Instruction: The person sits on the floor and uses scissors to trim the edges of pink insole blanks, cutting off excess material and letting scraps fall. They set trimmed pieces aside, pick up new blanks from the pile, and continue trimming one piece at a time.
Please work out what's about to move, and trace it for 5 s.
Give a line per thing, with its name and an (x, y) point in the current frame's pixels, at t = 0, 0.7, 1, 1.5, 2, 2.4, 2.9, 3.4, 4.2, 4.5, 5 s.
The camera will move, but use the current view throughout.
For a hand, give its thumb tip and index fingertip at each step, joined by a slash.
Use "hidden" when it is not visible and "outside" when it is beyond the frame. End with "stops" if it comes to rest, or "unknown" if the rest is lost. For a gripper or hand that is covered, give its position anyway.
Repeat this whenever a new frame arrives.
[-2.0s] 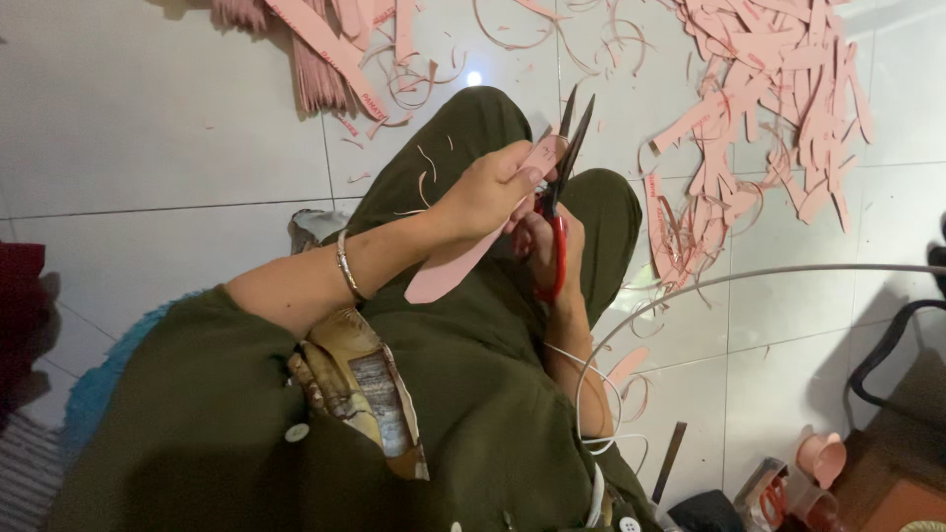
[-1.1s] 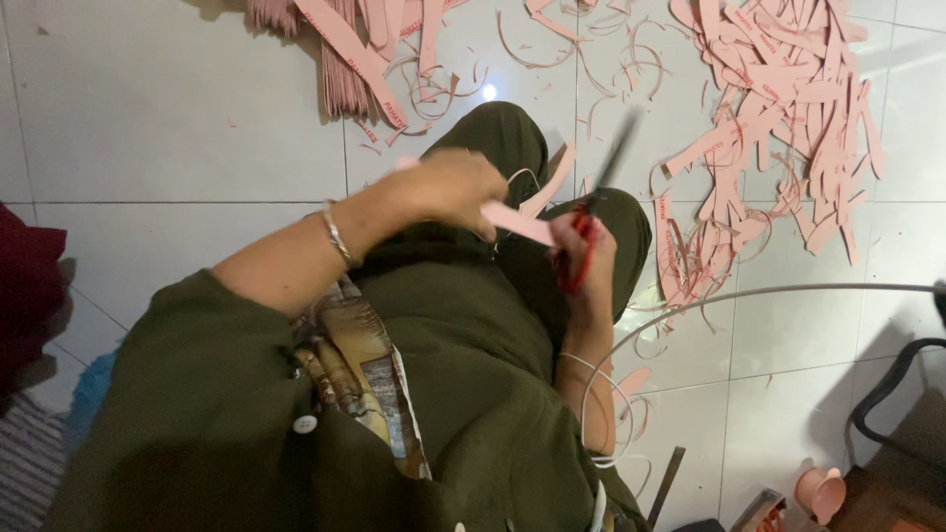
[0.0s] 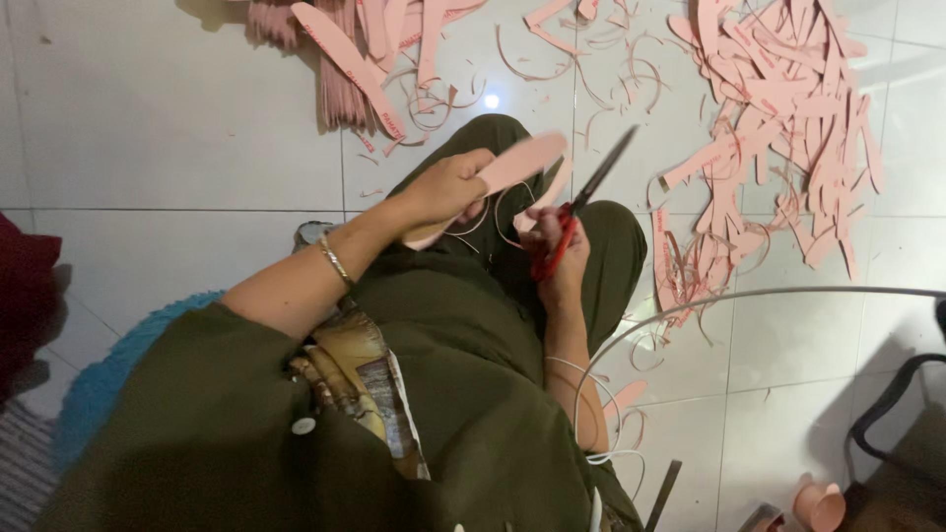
red-handled scissors: (572, 211) (656, 245) (598, 241) (560, 263) (550, 267) (547, 264) (597, 259) (597, 265) (550, 273) stops
pink insole blank: (488, 180) (528, 156) (457, 161) (447, 154) (442, 151) (446, 158) hidden hidden hidden hidden hidden
pink insole blank: hidden hidden hidden hidden hidden hidden hidden hidden (561, 111) (558, 116) (565, 130)
tapered pink offcut: (550, 192) (550, 192) (550, 192) (550, 192) (550, 192) (550, 192) (550, 192) (593, 188) hidden hidden hidden
left hand: (481, 187)/(495, 184) (532, 259)/(525, 234) (542, 220)/(550, 219) (534, 214)/(541, 216) (528, 210)/(537, 211) (525, 209)/(532, 209) (504, 48)/(492, 56) (544, 190)/(550, 167) (558, 207)/(566, 151) (555, 216)/(562, 161) (558, 230)/(559, 178)
right hand: (551, 217)/(547, 214) (613, 233)/(604, 234) (569, 252)/(566, 246) (561, 311)/(526, 269) (565, 318)/(514, 281) (568, 301)/(517, 296) (602, 276)/(561, 273) (571, 286)/(564, 271) (541, 324)/(520, 266) (541, 330)/(524, 272) (526, 305)/(527, 300)

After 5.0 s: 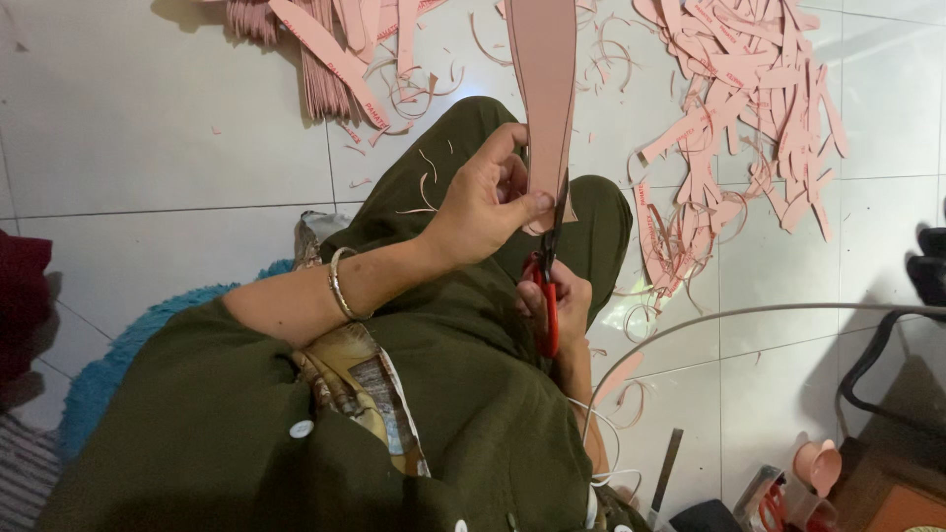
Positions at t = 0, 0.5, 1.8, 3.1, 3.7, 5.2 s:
pink insole blank: (547, 100) (543, 117) (519, 125) (533, 151) (527, 169) (534, 235)
left hand: (548, 199)/(545, 149) (545, 213)/(546, 160) (534, 188)/(536, 181) (538, 196)/(539, 197) (541, 203)/(544, 201) (548, 234)/(544, 225)

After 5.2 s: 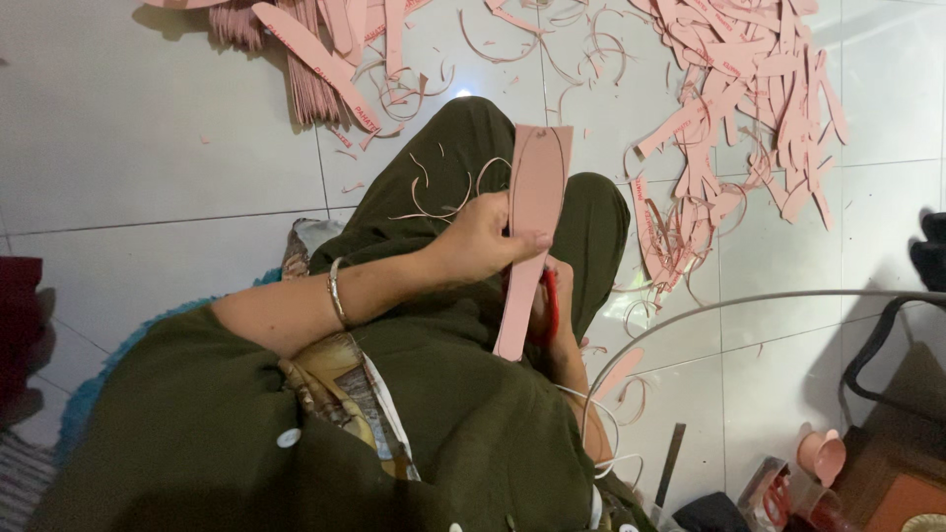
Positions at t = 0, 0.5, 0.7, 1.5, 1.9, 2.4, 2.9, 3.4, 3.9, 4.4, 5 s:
red-handled scissors: (551, 266) (561, 236) (566, 233) (562, 224) (547, 231) (551, 228) (556, 224) (560, 228) (625, 207) (617, 211) (580, 216)
pink insole blank: (529, 236) (529, 223) (534, 224) (533, 232) (521, 246) (520, 255) (519, 260) (516, 263) (515, 275) (480, 233) (562, 122)
left hand: (544, 236)/(539, 226) (542, 226)/(541, 223) (550, 226)/(547, 227) (563, 166)/(562, 159) (544, 184)/(542, 177) (548, 196)/(549, 188) (550, 205)/(548, 197) (546, 214)/(543, 208) (533, 263)/(546, 228) (512, 243)/(519, 248) (532, 202)/(543, 193)
right hand: (519, 263)/(511, 274) (565, 272)/(531, 252) (571, 270)/(533, 257) (529, 247)/(523, 239) (521, 247)/(515, 260) (526, 241)/(519, 254) (534, 238)/(527, 242) (544, 244)/(540, 254) (601, 216)/(578, 214) (584, 231)/(576, 230) (542, 223)/(529, 231)

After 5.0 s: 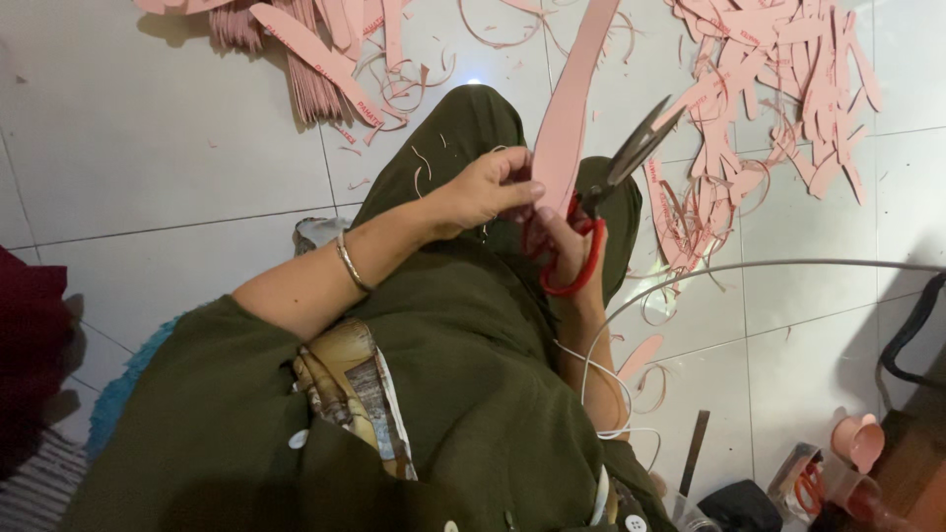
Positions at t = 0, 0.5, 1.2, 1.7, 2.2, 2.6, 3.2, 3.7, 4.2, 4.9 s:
red-handled scissors: (590, 202) (586, 206) (579, 198) (571, 206) (546, 221) (551, 220) (554, 227) stops
pink insole blank: (568, 106) (550, 104) (539, 116) (509, 74) (497, 84) (495, 86) (520, 95) (533, 104) (539, 112) (539, 123)
left hand: (540, 190)/(551, 180) (544, 198)/(552, 183) (538, 197)/(542, 188) (534, 171)/(537, 161) (540, 166)/(540, 157) (543, 174)/(540, 161) (541, 187)/(539, 169) (539, 208)/(538, 191) (536, 219)/(535, 205) (528, 235)/(531, 226)
right hand: (550, 212)/(538, 220) (548, 216)/(537, 217) (540, 212)/(532, 214) (545, 229)/(542, 206) (523, 241)/(517, 219) (529, 238)/(519, 225) (532, 241)/(522, 234) (529, 244)/(523, 237) (531, 241)/(523, 243) (524, 239)/(519, 249)

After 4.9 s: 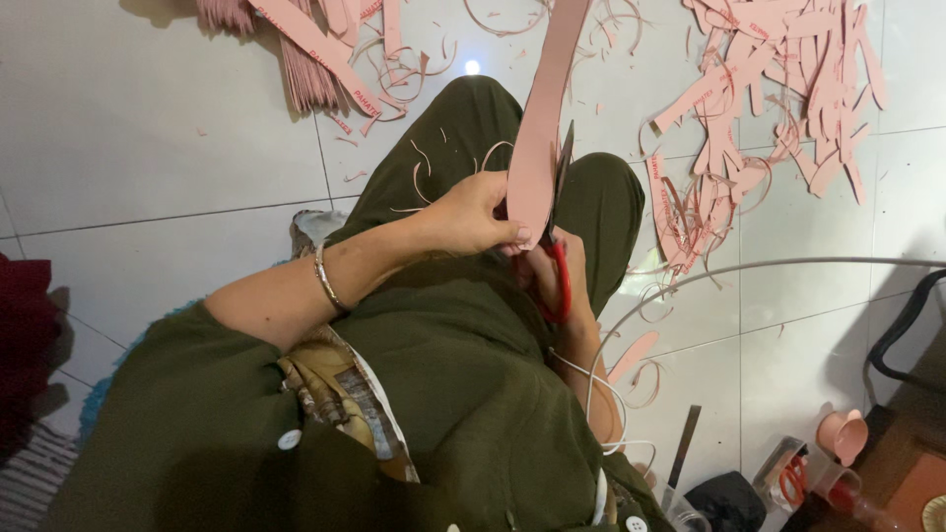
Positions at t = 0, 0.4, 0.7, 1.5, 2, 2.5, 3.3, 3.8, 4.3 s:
red-handled scissors: (550, 228) (548, 230) (551, 231) (544, 229) (588, 213) (589, 175) (589, 186) (592, 197) (589, 210)
pink insole blank: (542, 118) (544, 128) (545, 146) (526, 170) (527, 207) (510, 190) (526, 224) (522, 227) (473, 217)
left hand: (528, 233)/(532, 224) (524, 242)/(526, 234) (521, 256)/(529, 248) (529, 190)/(534, 175) (523, 229)/(534, 216) (569, 97)/(562, 113) (607, 137)/(594, 154) (614, 136)/(595, 159) (594, 146)/(570, 174)
right hand: (523, 236)/(518, 245) (519, 238)/(513, 246) (517, 239)/(514, 234) (520, 244)/(512, 252) (559, 234)/(540, 218) (553, 195)/(549, 177) (561, 221)/(562, 202) (568, 218)/(558, 212) (569, 240)/(556, 247)

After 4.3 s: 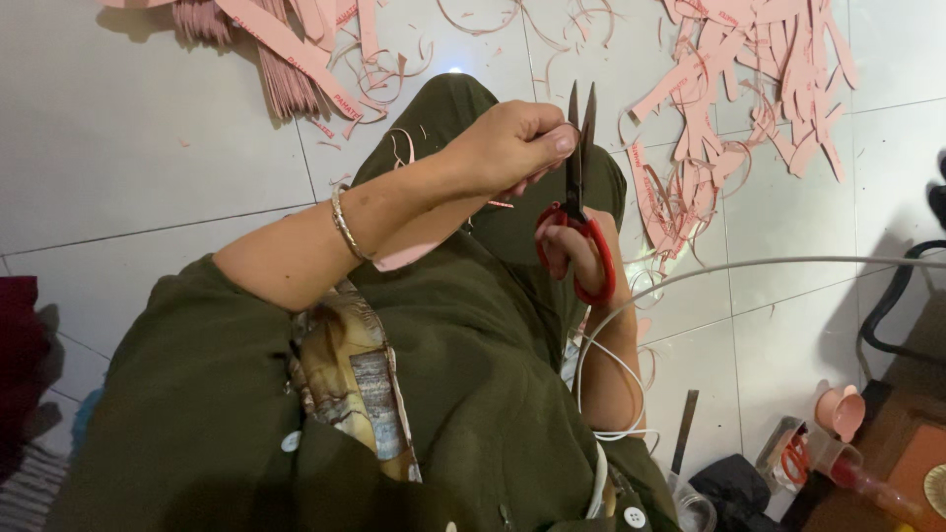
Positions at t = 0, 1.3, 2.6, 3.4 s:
red-handled scissors: (573, 199) (547, 205) (657, 173) (511, 193)
pink insole blank: (458, 211) (543, 130) (513, 179) (487, 141)
left hand: (572, 134)/(551, 163) (535, 181)/(524, 153) (443, 188)/(456, 179) (488, 170)/(487, 159)
right hand: (555, 230)/(544, 238) (532, 212)/(540, 204) (607, 172)/(606, 170) (491, 220)/(487, 211)

